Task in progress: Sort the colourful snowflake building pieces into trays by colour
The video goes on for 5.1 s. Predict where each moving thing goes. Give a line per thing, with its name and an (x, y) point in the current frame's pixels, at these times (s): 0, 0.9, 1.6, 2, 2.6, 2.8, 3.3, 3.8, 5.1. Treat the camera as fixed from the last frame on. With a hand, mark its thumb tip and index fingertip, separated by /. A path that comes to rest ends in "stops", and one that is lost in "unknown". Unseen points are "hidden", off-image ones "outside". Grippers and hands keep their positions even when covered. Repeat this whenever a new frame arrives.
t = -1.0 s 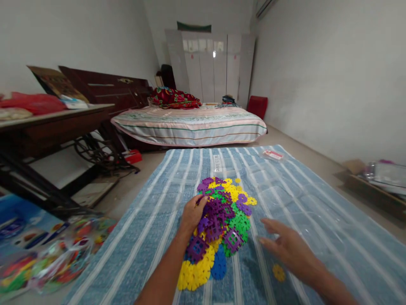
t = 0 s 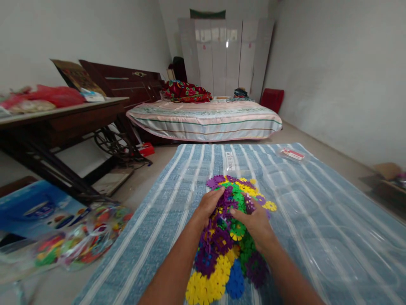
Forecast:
pile of colourful snowflake pieces: (230, 233) (229, 238) (227, 236) (232, 236) (226, 243) (228, 241) (228, 237) (230, 235) (234, 231)
left hand: (226, 188)/(228, 194) (229, 204)/(222, 189) (236, 186)/(234, 179) (237, 190)/(231, 185) (230, 206)/(232, 207) (204, 239)/(206, 228) (209, 280)/(191, 260) (235, 227)/(222, 209) (231, 239)/(222, 210)
right hand: (232, 210)/(237, 194) (234, 186)/(237, 184) (233, 210)/(229, 210) (249, 212)/(254, 204) (234, 196)/(234, 191) (234, 191)/(233, 189) (227, 199)/(231, 193) (232, 200)/(230, 205) (242, 249)/(244, 216)

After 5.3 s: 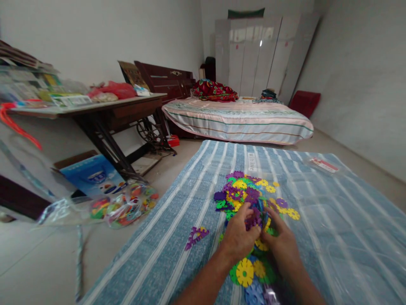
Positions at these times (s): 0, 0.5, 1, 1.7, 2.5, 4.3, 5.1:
pile of colourful snowflake pieces: (251, 225) (249, 229) (249, 233) (247, 228) (244, 227) (239, 234) (244, 229)
left hand: (257, 230)/(251, 204) (243, 224)/(244, 217) (244, 198)/(233, 191) (241, 185)/(242, 184) (245, 194)/(247, 195) (212, 291)/(212, 250) (246, 236)/(245, 203)
right hand: (259, 230)/(264, 208) (247, 198)/(245, 190) (258, 206)/(264, 197) (249, 197)/(248, 194) (242, 207)/(240, 204) unknown

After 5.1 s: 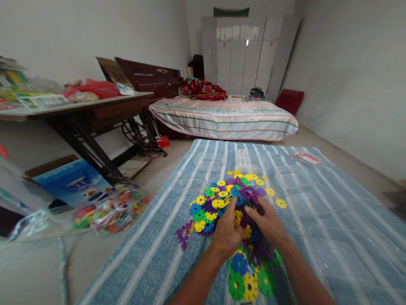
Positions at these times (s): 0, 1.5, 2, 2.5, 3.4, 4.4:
pile of colourful snowflake pieces: (236, 222) (233, 223) (236, 223) (236, 222) (231, 215) (235, 215)
left hand: (238, 228)/(236, 198) (231, 226)/(233, 207) (217, 229)/(203, 210) (230, 215)/(223, 194) (209, 207)/(201, 198) (212, 208)/(206, 200)
right hand: (246, 208)/(245, 201) (244, 203)/(248, 189) (250, 194)/(252, 190) (234, 197)/(233, 195) (224, 176)/(228, 176) (243, 181)/(246, 186)

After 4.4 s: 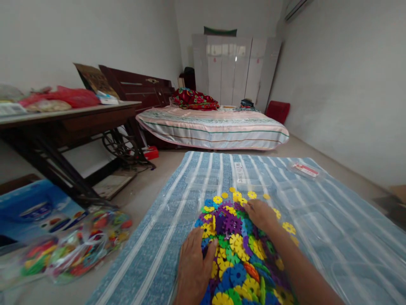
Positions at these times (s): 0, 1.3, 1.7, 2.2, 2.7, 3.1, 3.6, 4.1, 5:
pile of colourful snowflake pieces: (240, 250) (237, 258) (242, 267) (245, 279) (244, 278) (243, 281) (240, 272) (246, 272) (245, 244)
left hand: (211, 243)/(203, 230) (215, 241)/(206, 225) (222, 246)/(211, 224) (242, 236)/(230, 211) (233, 208)/(231, 197) (227, 231)/(223, 215) outside/(229, 258) outside/(231, 265) (242, 280)/(235, 246)
right hand: (245, 203)/(249, 207) (221, 208)/(224, 212) (259, 209)/(264, 205) (248, 214)/(249, 210) (245, 220)/(243, 209) outside/(280, 259) (268, 287)/(267, 247) (270, 277)/(270, 246) (262, 283)/(266, 252)

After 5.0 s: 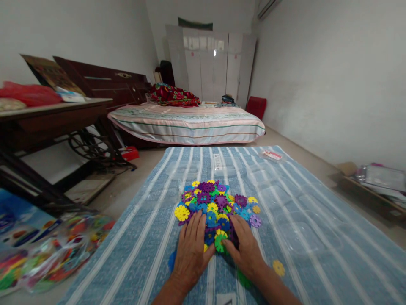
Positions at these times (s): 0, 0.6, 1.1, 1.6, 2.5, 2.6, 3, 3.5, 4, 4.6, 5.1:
pile of colourful snowflake pieces: (216, 216) (216, 221) (215, 225) stops
purple square building piece: hidden hidden hidden (237, 253) (237, 253) (237, 253) (237, 253) (237, 253) (234, 252) (239, 257) (244, 260)
left hand: (213, 242)/(206, 217) (204, 238)/(200, 218) (194, 237)/(196, 223) (185, 233)/(183, 223) (184, 209)/(182, 207) (188, 209)/(185, 205) (189, 206)/(185, 204) (192, 206)/(191, 207) stops
right hand: (228, 241)/(230, 218) (240, 251)/(237, 235) (240, 255)/(237, 239) (239, 256)/(237, 239) (234, 259)/(236, 242) (234, 259)/(236, 241) (234, 259)/(236, 242) (234, 262)/(236, 242) (234, 265)/(236, 245) (241, 274)/(240, 250) (245, 277)/(243, 253)

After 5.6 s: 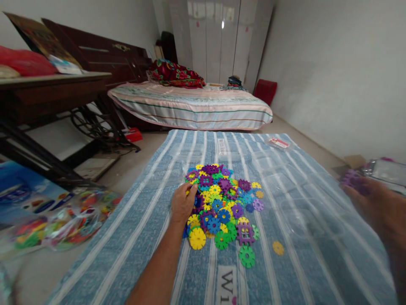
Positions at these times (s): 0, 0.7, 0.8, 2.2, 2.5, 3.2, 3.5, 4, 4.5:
purple square building piece: (355, 182) (333, 202) stops
small yellow snowflake piece: (278, 247) (278, 247) (278, 247) (278, 247) (278, 247) (278, 247) (279, 230) (280, 206) (281, 186)
right hand: (338, 183)/(349, 181) (264, 225)/(260, 219) (253, 229)/(250, 227) (238, 237)/(236, 236) (240, 240)/(241, 244) (283, 243)/(281, 240) (266, 247)/(262, 243) (286, 260)/(271, 256) (287, 192)/(280, 187)

